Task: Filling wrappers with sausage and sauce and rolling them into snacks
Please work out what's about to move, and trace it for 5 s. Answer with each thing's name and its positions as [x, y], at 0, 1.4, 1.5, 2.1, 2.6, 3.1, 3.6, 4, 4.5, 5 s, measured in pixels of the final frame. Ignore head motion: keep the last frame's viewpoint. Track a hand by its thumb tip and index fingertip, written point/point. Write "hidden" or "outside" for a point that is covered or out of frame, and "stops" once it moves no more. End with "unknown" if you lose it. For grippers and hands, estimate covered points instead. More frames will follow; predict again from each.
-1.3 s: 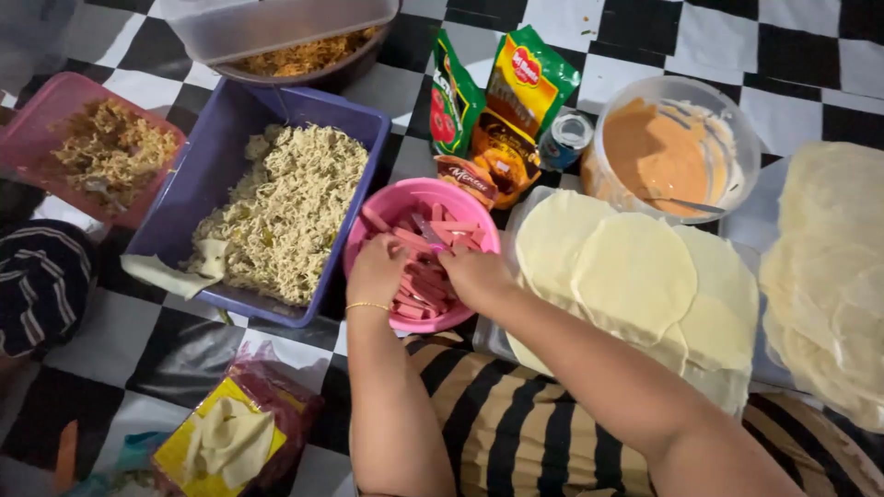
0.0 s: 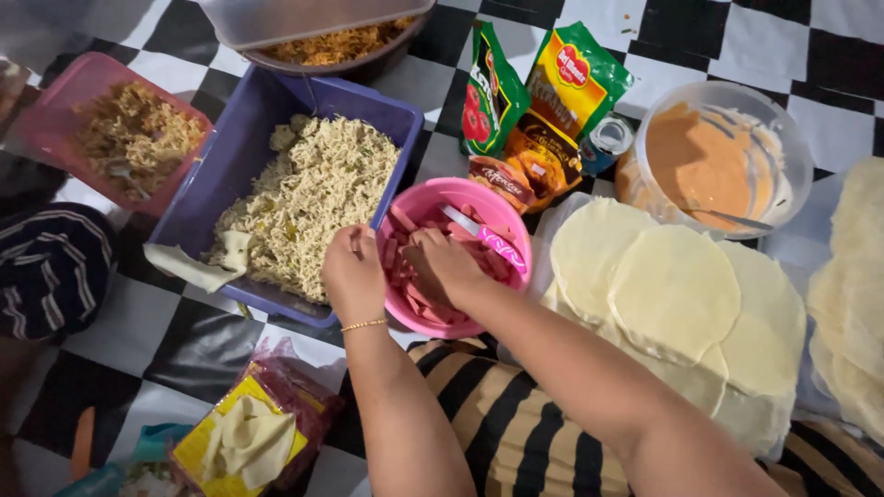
pink sausage strip: hidden hidden [579, 255] [616, 289] stops
pink sausage strip: hidden hidden [601, 292] [662, 309] stops
pink sausage strip: hidden hidden hidden hidden hidden hidden hidden hidden [581, 333] [656, 398]
left hand: [368, 237]/[365, 233] [423, 246]/[416, 241] [438, 257]/[426, 246] [422, 279]/[415, 275] [431, 296]/[431, 291] [411, 284]/[405, 296] [407, 296]/[394, 299] [408, 298]/[402, 291] [571, 342]/[587, 334] [653, 403]/[646, 390]
right hand: [417, 279]/[413, 259] [513, 276]/[512, 251] [581, 273]/[582, 252] [672, 295]/[678, 278] [432, 258]/[437, 254] [470, 288]/[478, 287] [414, 285]/[425, 282] [438, 286]/[438, 279] [714, 301]/[710, 274] [718, 325]/[717, 310]

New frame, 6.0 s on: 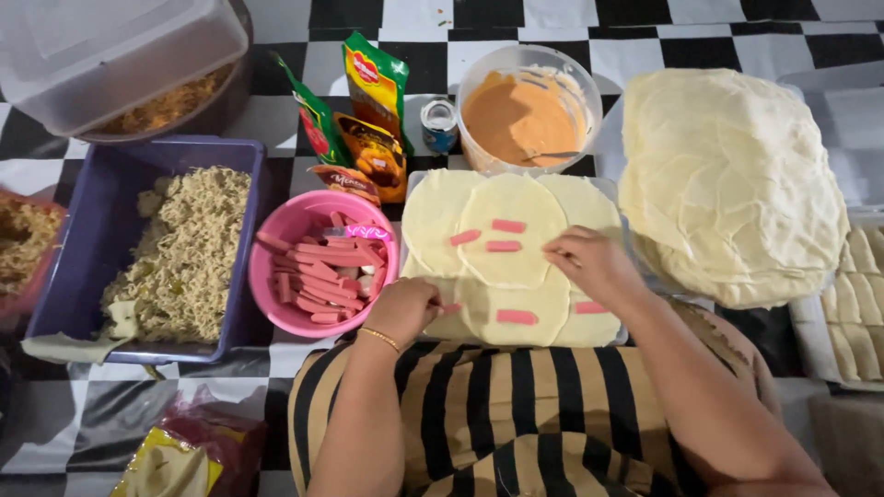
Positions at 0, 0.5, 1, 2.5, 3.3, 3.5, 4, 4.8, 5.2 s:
pink-handled knife: [358, 232] [358, 232] [358, 232] [331, 231] [572, 261] [612, 271] [602, 265] [520, 345] [505, 338]
peeled boiled egg: hidden hidden hidden hidden hidden hidden [365, 281] [462, 308] [471, 309]
pink sausage strip: [464, 237] [458, 242] [433, 244] hidden [442, 246] stops
pink sausage strip: [508, 225] [501, 231] [497, 229] [593, 265] stops
left hand: [439, 312]/[434, 309] [449, 251]/[447, 237] [418, 247]/[416, 241] [342, 280]/[330, 267] [366, 277]/[356, 267] [358, 301]/[352, 283] [367, 294]/[353, 277] [456, 326]/[458, 279] [477, 325]/[461, 289]
right hand: [547, 262]/[548, 254] [512, 260]/[509, 252] [512, 239]/[508, 229] [357, 240]/[357, 237] [596, 305]/[585, 273] [637, 324]/[631, 294] [625, 315]/[616, 287] [533, 332]/[502, 316] [513, 341]/[492, 303]

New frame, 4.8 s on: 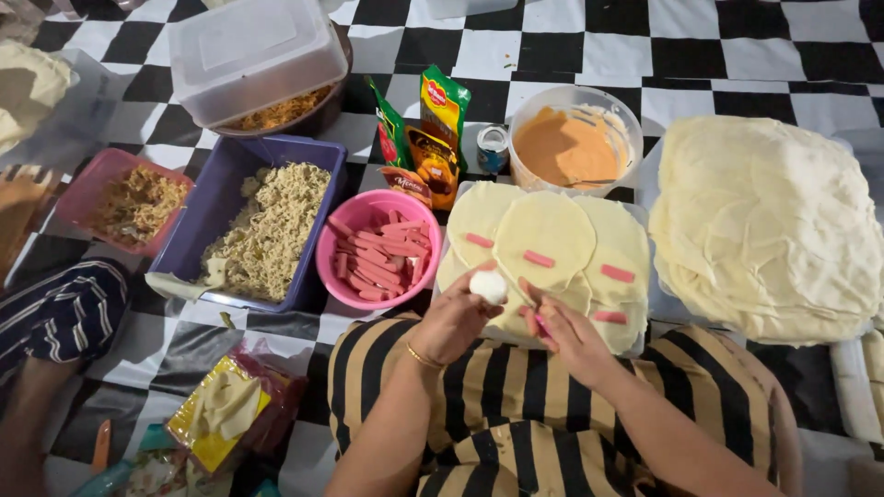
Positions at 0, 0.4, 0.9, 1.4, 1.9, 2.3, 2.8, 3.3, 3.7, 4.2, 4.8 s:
pink-handled knife: [532, 315] [523, 312] [502, 300] [507, 302] [508, 300] [448, 261] [424, 252] [434, 270] [443, 267] [447, 267] [469, 256]
peeled boiled egg: [488, 286] [496, 289] [495, 292] [496, 295] [492, 293] [389, 265] [375, 266] [430, 264] [440, 267] [439, 267] [447, 274]
boiled egg half: hidden hidden hidden hidden hidden [424, 236] [400, 239] [393, 239] stops
left hand: [480, 299]/[487, 261] [499, 303]/[489, 272] [497, 302]/[490, 278] [498, 308]/[488, 283] [487, 299]/[486, 285] [383, 268]/[376, 256] [370, 265]/[367, 255] [434, 269]/[430, 257] [440, 274]/[442, 261] [438, 271]/[440, 260] [448, 272]/[449, 260]
right hand: [546, 308]/[521, 293] [528, 317]/[514, 284] [519, 316]/[509, 280] [515, 312]/[505, 283] [513, 308]/[508, 279] [441, 243]/[437, 232] [401, 234]/[410, 241] [449, 285]/[439, 254] [456, 282]/[445, 258] [457, 281]/[449, 258] [479, 270]/[473, 252]

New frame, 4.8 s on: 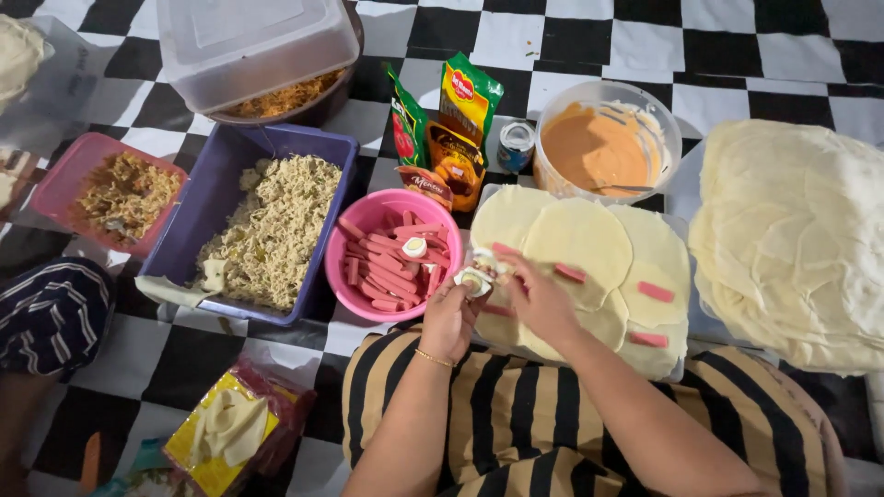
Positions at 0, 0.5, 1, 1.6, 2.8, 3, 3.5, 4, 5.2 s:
pink-handled knife: [495, 261] [512, 243] [517, 222] [531, 234] [579, 241] [570, 266] [575, 274] [577, 264] [646, 254]
peeled boiled egg: [472, 282] [493, 233] [438, 237] [484, 243] [512, 251] [545, 253] [551, 248] [563, 248] [576, 259]
boiled egg slice: [486, 257] [506, 242] [504, 232] stops
boiled egg slice: hidden hidden hidden hidden [588, 239] [574, 261] stops
left hand: [474, 280]/[474, 266] [499, 243]/[496, 233] [435, 225]/[433, 220] [483, 251]/[482, 227] [518, 242]/[520, 236] [561, 263]/[553, 256] [562, 255]/[550, 250] [563, 257]/[564, 231] [579, 241]/[582, 238]
right hand: [509, 280]/[502, 259] [528, 263]/[524, 254] [521, 239]/[522, 227] [540, 232]/[523, 233] [600, 267]/[600, 242] [593, 286]/[593, 275] [598, 297]/[590, 288] [596, 293]/[583, 259] [672, 281]/[659, 251]

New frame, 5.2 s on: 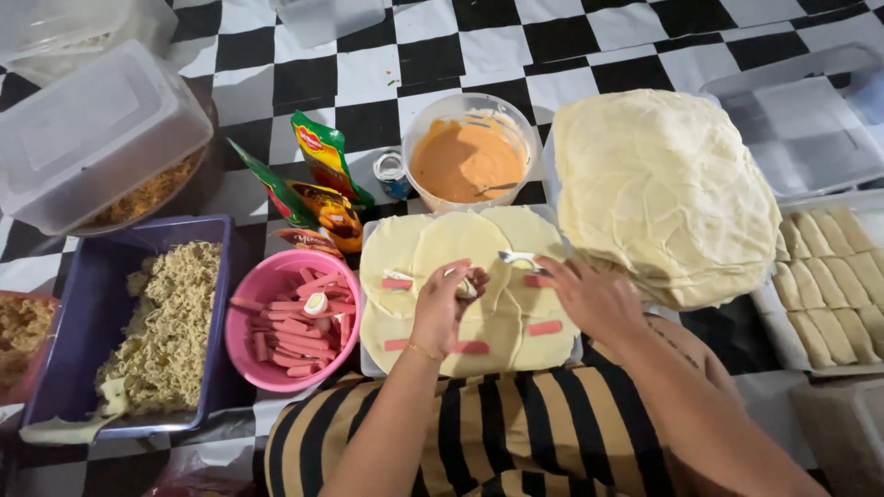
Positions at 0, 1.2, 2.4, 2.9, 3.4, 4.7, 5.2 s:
pink-handled knife: [525, 262] [529, 306] [551, 327] [557, 336] [526, 320] [488, 351] [501, 378]
peeled boiled egg: [466, 284] [510, 296] [498, 307] [520, 316] [517, 316] [465, 339] [452, 340]
boiled egg slice: [519, 258] [539, 276] stops
boiled egg slice: hidden hidden [541, 323] [542, 326] hidden [543, 341] [543, 341]
left hand: [461, 268]/[468, 262] [508, 303]/[505, 273] [516, 302]/[504, 290] [527, 327]/[517, 321] [516, 325]/[512, 290] [479, 346]/[469, 332] [469, 350]/[458, 331]
right hand: [554, 281]/[536, 257] [554, 328]/[530, 298] [582, 338]/[565, 315] [576, 346]/[563, 331] [555, 342]/[534, 315] [509, 362]/[509, 353] [525, 385]/[516, 371]

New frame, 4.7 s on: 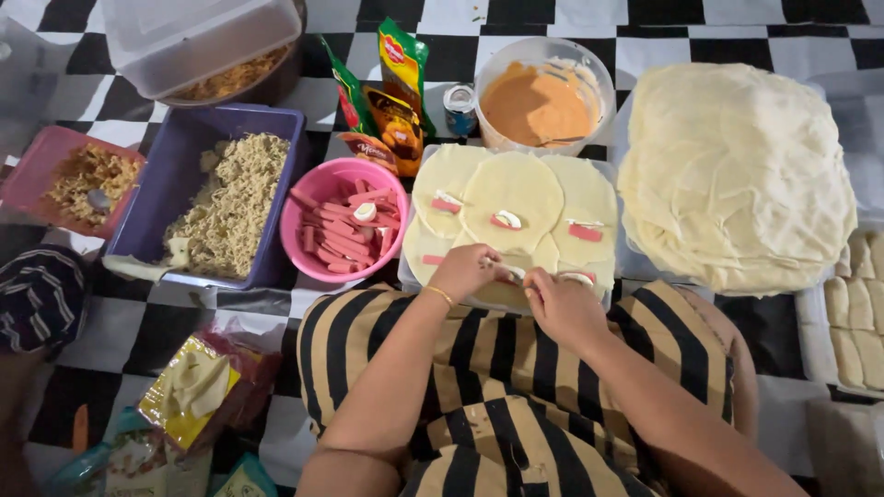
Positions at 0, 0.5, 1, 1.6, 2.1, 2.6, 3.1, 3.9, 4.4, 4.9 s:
pink-handled knife: [514, 279] [521, 302] [542, 282] [488, 169] [321, 202] [338, 215] stops
metal spoon: [561, 141] [561, 141] [561, 141] [561, 141] [561, 141] [546, 145] [526, 136] [512, 202] [519, 115] [529, 143]
peeled boiled egg: [495, 264] [482, 261] [444, 263] hidden hidden [427, 246] stops
left hand: [505, 276]/[497, 264] [495, 277]/[488, 259] [441, 266]/[452, 255] [447, 197]/[453, 194] [462, 219]/[463, 214] [429, 220]/[440, 197] [439, 222]/[445, 192] [417, 188]/[419, 174] [416, 192]/[418, 176] [414, 186]/[415, 169]
right hand: [531, 294]/[532, 286] [543, 314]/[536, 301] [565, 302]/[557, 286] [492, 197]/[488, 158] [327, 220]/[332, 221] [568, 142]/[575, 144] [529, 147]/[527, 145] [549, 222]/[535, 214] [549, 129]/[530, 125] [534, 149]/[534, 151]

